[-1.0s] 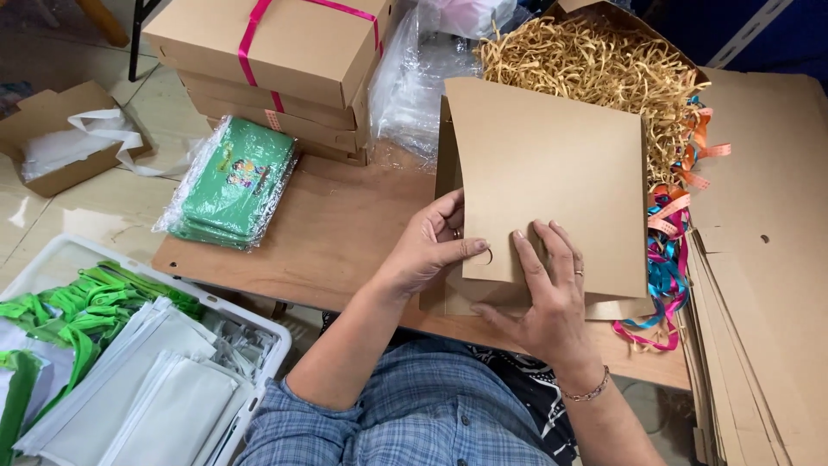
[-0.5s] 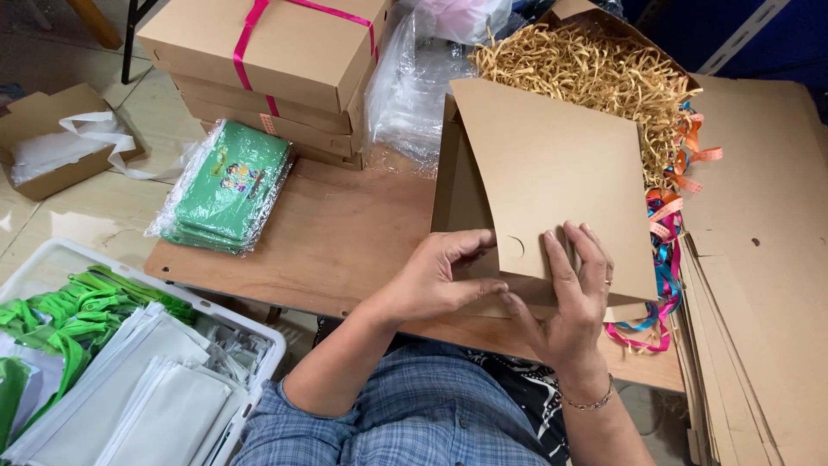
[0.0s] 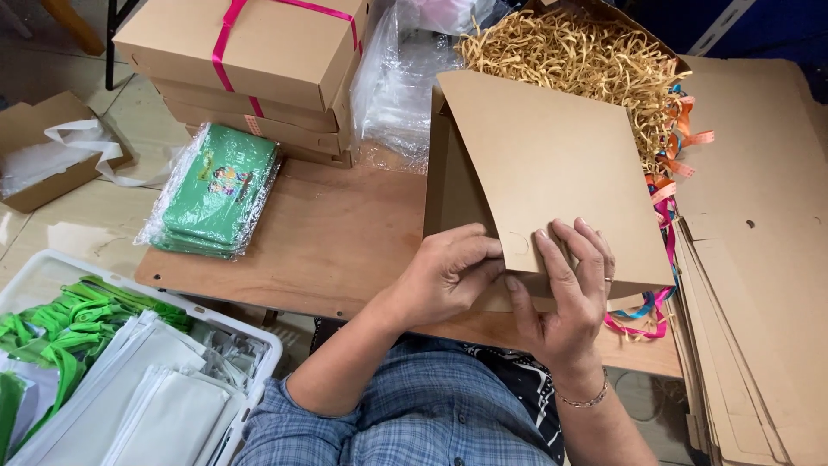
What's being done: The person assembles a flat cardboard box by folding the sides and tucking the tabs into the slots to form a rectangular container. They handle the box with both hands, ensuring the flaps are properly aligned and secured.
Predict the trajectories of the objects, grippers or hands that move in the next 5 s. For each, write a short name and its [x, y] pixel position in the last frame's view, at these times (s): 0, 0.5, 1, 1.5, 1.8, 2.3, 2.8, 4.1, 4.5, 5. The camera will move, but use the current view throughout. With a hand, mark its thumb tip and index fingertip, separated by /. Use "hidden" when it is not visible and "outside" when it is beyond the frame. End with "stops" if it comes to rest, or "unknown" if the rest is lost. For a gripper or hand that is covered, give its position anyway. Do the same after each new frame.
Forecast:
brown cardboard folding box: [546, 192] [539, 193] [542, 178] [539, 155] [535, 158] [541, 155] [541, 160] [545, 165] stops
left hand: [507, 262]/[516, 261] [513, 256]/[511, 250] [511, 243]/[505, 236] [528, 221]/[515, 218] [527, 217]/[518, 216] [514, 220]/[510, 214] [512, 225]/[510, 218] [515, 233]/[503, 229] [507, 237]/[502, 229] [505, 241]/[511, 227]
right hand: [505, 279]/[537, 234] [533, 258]/[523, 245] [516, 244]/[512, 253] [533, 227]/[540, 243] [539, 224]/[547, 242] [527, 230]/[525, 242] [523, 242]/[513, 248] [523, 249]/[523, 253] [527, 255]/[528, 256] [519, 260]/[522, 259]

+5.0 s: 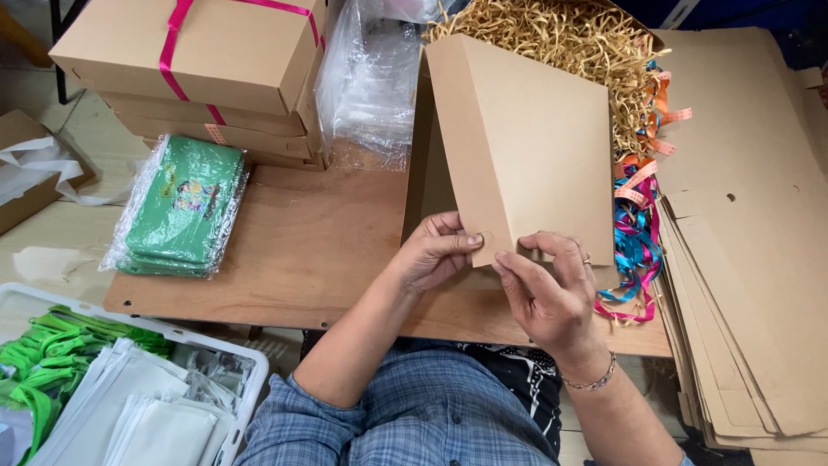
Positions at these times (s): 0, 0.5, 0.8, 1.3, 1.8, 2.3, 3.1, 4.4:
brown cardboard folding box: [517, 162] [513, 164] [515, 162] [512, 178] [503, 194] [499, 199] [496, 201] [445, 149]
left hand: [484, 238]/[489, 222] [478, 220]/[481, 223] [481, 222]/[483, 227] [436, 188]/[439, 192] [420, 154]/[367, 160] [415, 167]/[398, 172] [426, 209]/[399, 185] [375, 180]/[358, 191]
right hand: [498, 260]/[501, 259] [490, 260]/[489, 259] [489, 260]/[488, 261] [468, 281]/[463, 284] [609, 283]/[627, 283] [568, 274]/[593, 257] [556, 262]/[590, 242] [466, 303]/[473, 273]

